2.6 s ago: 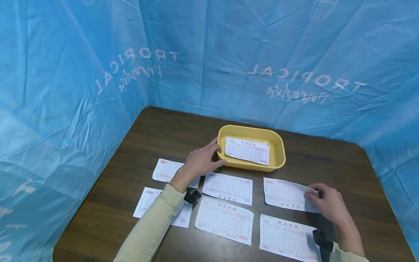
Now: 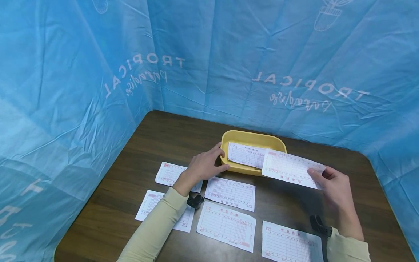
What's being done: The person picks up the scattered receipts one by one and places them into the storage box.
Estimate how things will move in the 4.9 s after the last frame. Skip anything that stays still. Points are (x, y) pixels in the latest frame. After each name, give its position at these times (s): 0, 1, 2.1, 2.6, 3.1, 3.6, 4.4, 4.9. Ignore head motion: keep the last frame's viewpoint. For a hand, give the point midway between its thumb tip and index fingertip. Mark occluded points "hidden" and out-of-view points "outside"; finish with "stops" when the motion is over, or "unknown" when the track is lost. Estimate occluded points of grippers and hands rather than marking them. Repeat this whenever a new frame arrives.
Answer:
white paper receipt with red print: (294, 169) (282, 159) (272, 156) (267, 155) (259, 156) (253, 156) stops
right hand: (313, 168) (301, 157) (291, 153) (286, 151) (276, 151) (267, 152) (274, 149) (277, 156)

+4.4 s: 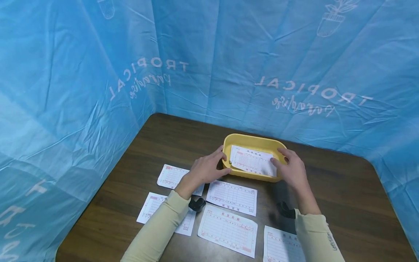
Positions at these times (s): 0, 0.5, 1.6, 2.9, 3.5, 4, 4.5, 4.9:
white paper receipt with red print: (285, 246) (285, 246) (285, 246) (285, 246) (294, 248) (293, 245) (291, 239) (294, 236)
right hand: (276, 153) (279, 160) (292, 182) (314, 235) (308, 245) (303, 243) (303, 233) (307, 230)

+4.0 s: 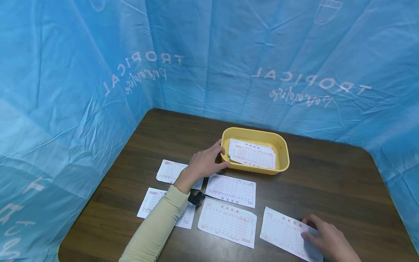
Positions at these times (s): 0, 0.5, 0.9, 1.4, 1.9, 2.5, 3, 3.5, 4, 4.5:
white paper receipt with red print: (291, 234) (289, 229) (291, 226) (295, 217) (296, 204) (293, 197) (293, 189) (288, 179) (284, 167) (280, 159)
right hand: (301, 233) (302, 223) (306, 220) (310, 212) (312, 199) (311, 192) (310, 185) (306, 175) (301, 165) (298, 158)

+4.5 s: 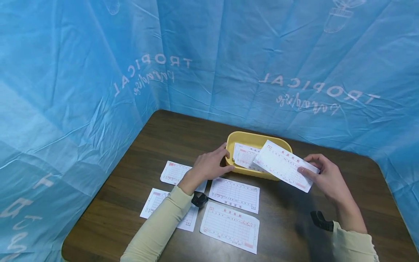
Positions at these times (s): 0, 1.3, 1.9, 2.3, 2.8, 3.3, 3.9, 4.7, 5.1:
white paper receipt with red print: (285, 166) (270, 160) (266, 159) (263, 158) (258, 158) stops
right hand: (303, 165) (284, 157) (280, 154) (276, 153) (273, 151) (272, 151) (279, 152) (289, 162) (290, 166)

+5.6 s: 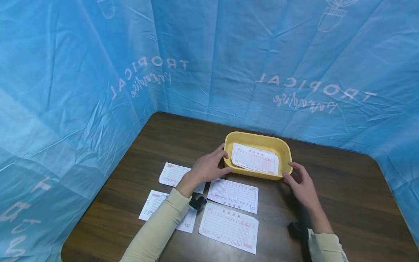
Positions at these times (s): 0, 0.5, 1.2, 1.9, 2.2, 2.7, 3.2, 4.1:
white paper receipt with red print: (175, 175) (175, 175) (175, 175) (175, 175) (175, 175) (184, 179) (188, 181) (193, 180)
left hand: (231, 165) (231, 162) (205, 156) (179, 162) (175, 165) (168, 173) (169, 174) (169, 167)

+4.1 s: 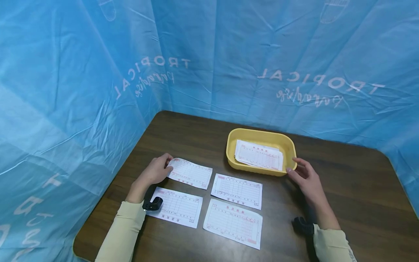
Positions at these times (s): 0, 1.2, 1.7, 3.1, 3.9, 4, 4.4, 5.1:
white paper receipt with red print: (189, 173) (208, 164) (221, 159) (246, 151) (260, 152) stops
left hand: (174, 165) (188, 155) (201, 150) (227, 142) (242, 144) (245, 145) (247, 147) (247, 142)

